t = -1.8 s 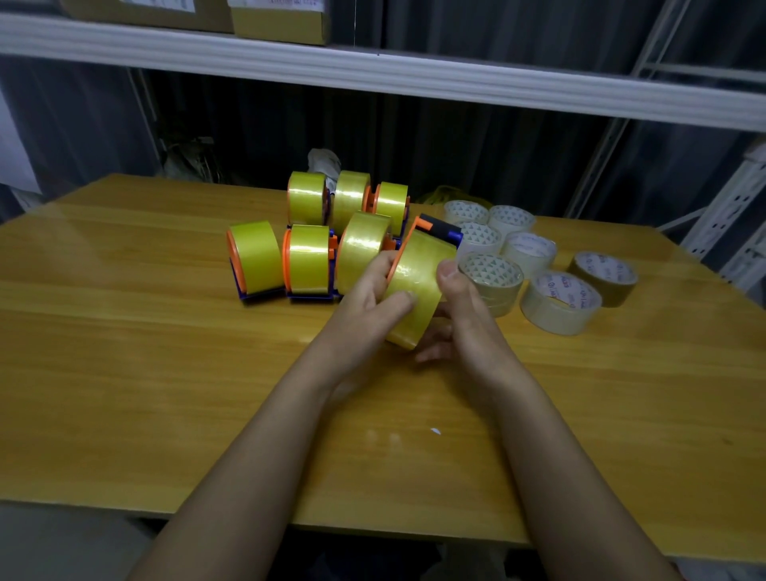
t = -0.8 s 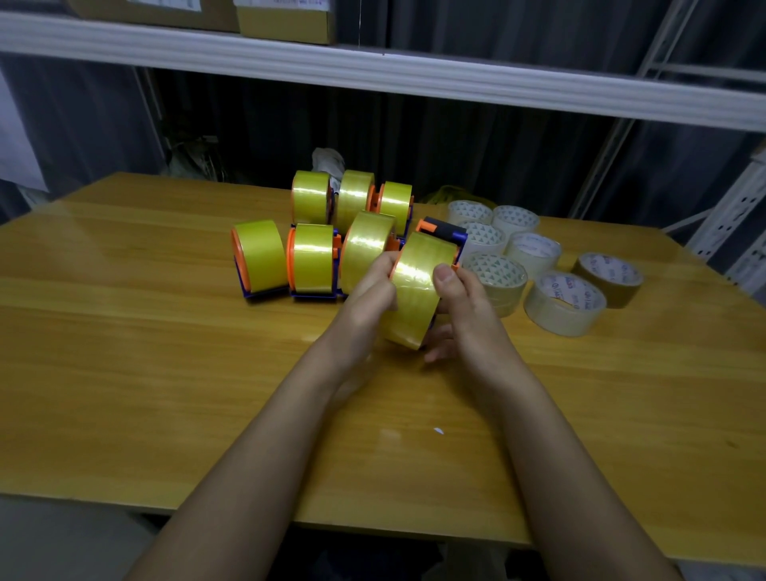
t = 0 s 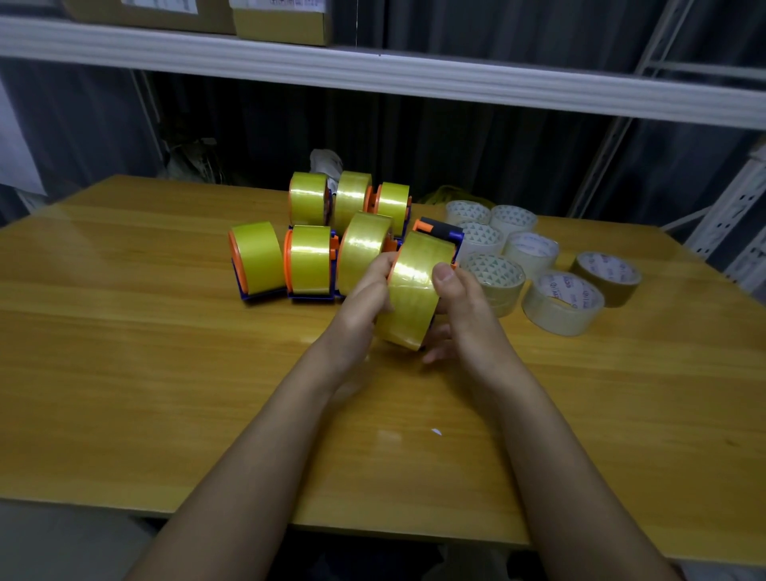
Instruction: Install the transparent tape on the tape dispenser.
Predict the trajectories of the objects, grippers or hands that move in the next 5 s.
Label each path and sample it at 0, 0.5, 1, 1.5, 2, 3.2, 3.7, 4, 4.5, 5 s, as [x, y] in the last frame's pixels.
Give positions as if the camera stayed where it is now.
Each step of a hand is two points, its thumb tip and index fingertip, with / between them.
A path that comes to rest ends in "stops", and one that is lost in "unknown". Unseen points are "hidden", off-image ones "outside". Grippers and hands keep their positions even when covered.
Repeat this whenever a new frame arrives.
orange and blue tape dispenser with thick yellowish roll: [419, 285] [418, 283] [418, 284] [412, 283] [411, 286] [414, 293] [417, 299] [420, 304] [424, 307] [415, 323]
left hand: [403, 293]/[424, 266] [413, 301]/[412, 250] [413, 291]/[427, 261] [400, 280]/[421, 256] [397, 279]/[418, 256] [399, 274]/[411, 259] [426, 279]/[423, 283] [430, 286]/[422, 295] [430, 287]/[425, 300] [412, 273]/[414, 301]
right hand: [433, 271]/[427, 263] [430, 272]/[434, 257] [418, 283]/[437, 244] [404, 296]/[436, 239] [406, 288]/[439, 234] [404, 314]/[429, 248] [435, 271]/[435, 258] [452, 266]/[442, 267] [453, 265]/[446, 273] [480, 261]/[466, 275]

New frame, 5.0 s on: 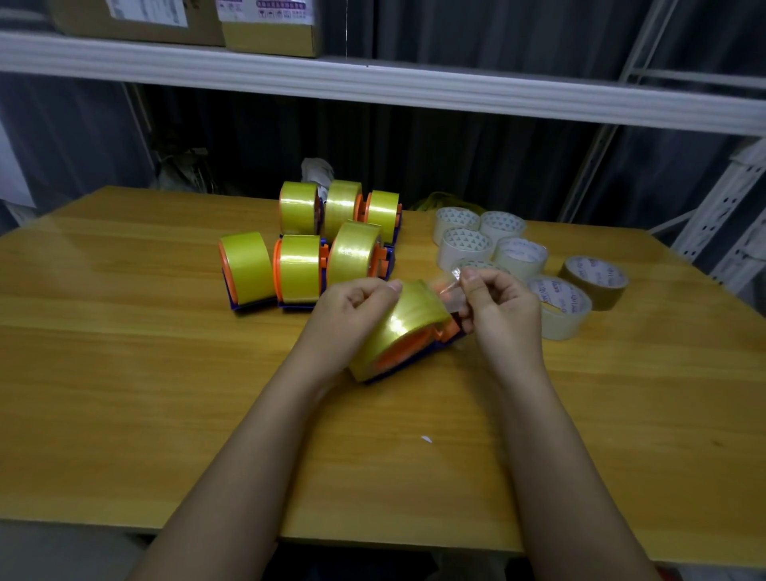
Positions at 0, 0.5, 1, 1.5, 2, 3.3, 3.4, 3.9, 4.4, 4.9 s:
left hand: [400, 281]/[403, 309] [402, 274]/[408, 306] [404, 277]/[407, 311] [401, 279]/[401, 310] [387, 271]/[390, 276] [387, 278]/[389, 299] [390, 279]/[388, 301] [399, 288]/[381, 324] stops
right hand: [467, 268]/[453, 282] [478, 256]/[454, 293] [449, 266]/[442, 284] [457, 272]/[454, 289] [469, 274]/[465, 286] [493, 294]/[496, 311] [493, 294]/[495, 309] [490, 287]/[494, 307] [486, 281]/[485, 301] [485, 275]/[481, 295]

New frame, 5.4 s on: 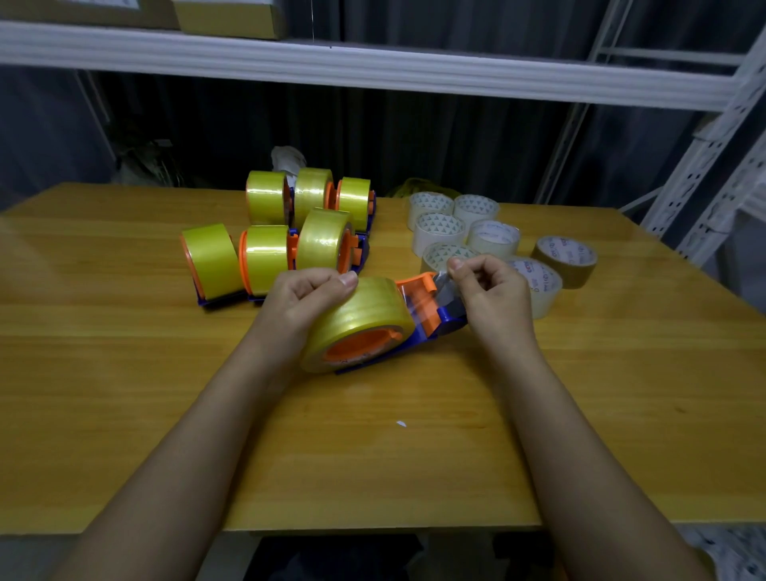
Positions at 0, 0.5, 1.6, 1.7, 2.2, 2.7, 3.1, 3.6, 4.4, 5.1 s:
orange and blue tape dispenser with thick yellowish roll: [371, 322] [369, 312] [375, 311] [375, 311] [369, 309] [369, 304] [374, 304] [371, 303] [366, 297] [366, 298]
left hand: [355, 275]/[351, 313] [347, 260]/[341, 298] [359, 277]/[355, 298] [363, 279]/[357, 299] [345, 262]/[354, 280] [344, 269]/[344, 295] [349, 261]/[343, 293] [346, 260]/[343, 295] [331, 261]/[332, 295] [335, 260]/[334, 298]
right hand: [453, 257]/[449, 274] [455, 259]/[452, 281] [487, 248]/[479, 261] [490, 250]/[481, 263] [496, 240]/[487, 255] [495, 234]/[485, 246] [493, 234]/[485, 247] [492, 242]/[481, 250] [451, 252]/[436, 259] [470, 250]/[458, 242]

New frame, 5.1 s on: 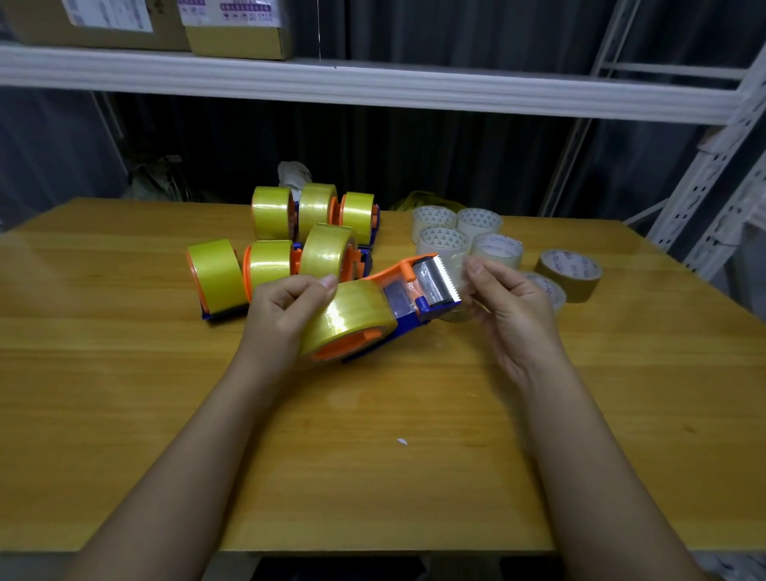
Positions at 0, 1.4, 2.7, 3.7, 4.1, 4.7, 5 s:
orange and blue tape dispenser with thick yellowish roll: [366, 314] [368, 314] [373, 315] [355, 264] [272, 229] [161, 166] [150, 150]
left hand: [335, 277]/[335, 315] [335, 276]/[337, 310] [323, 261]/[352, 269] [283, 222]/[333, 236] [224, 196]/[277, 210] [112, 94]/[173, 127] [109, 89]/[148, 122]
right hand: [470, 266]/[459, 258] [476, 257]/[471, 250] [439, 268]/[452, 224] [361, 288]/[390, 222] [226, 239]/[303, 197] [113, 128]/[180, 163] [197, 104]/[195, 128]

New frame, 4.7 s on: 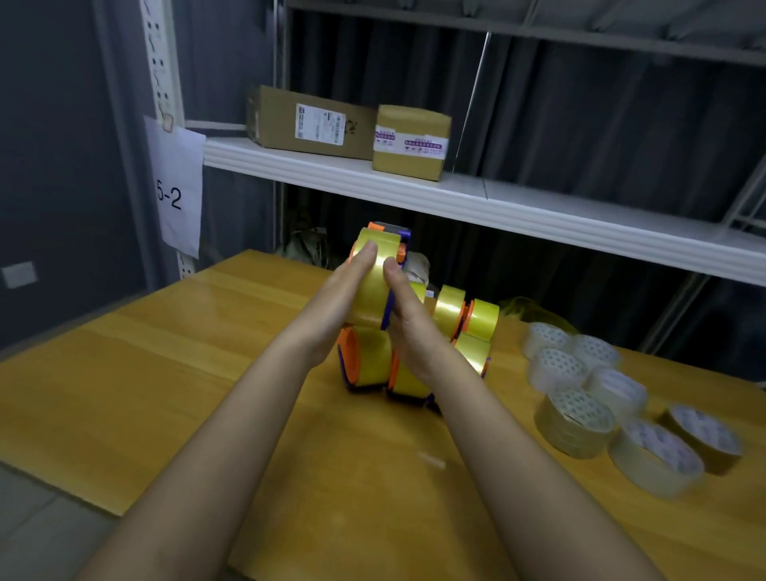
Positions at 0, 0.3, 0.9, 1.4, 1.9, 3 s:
orange and blue tape dispenser with thick yellowish roll: [376, 276] [356, 253] [360, 287] stops
orange and blue tape dispenser with wide yellow roll: [365, 358] [365, 358] [365, 358] [365, 358] [359, 352] [354, 337]
orange and blue tape dispenser with thin yellow roll: [408, 379] [408, 379] [408, 379] [408, 379] [400, 359] [405, 369]
orange and blue tape dispenser with thick pale yellow roll: [470, 357] [470, 357] [470, 357] [470, 357] [470, 357] [475, 381]
left hand: [385, 242]/[395, 253] [350, 214]/[363, 236] [366, 248]/[357, 273] [394, 282]/[370, 278] [366, 373]/[374, 315] [457, 351]/[447, 309]
right hand: [373, 258]/[375, 267] [400, 229]/[386, 240] [402, 259]/[396, 260] [392, 316]/[399, 297] [386, 380]/[395, 322] [452, 370]/[474, 306]

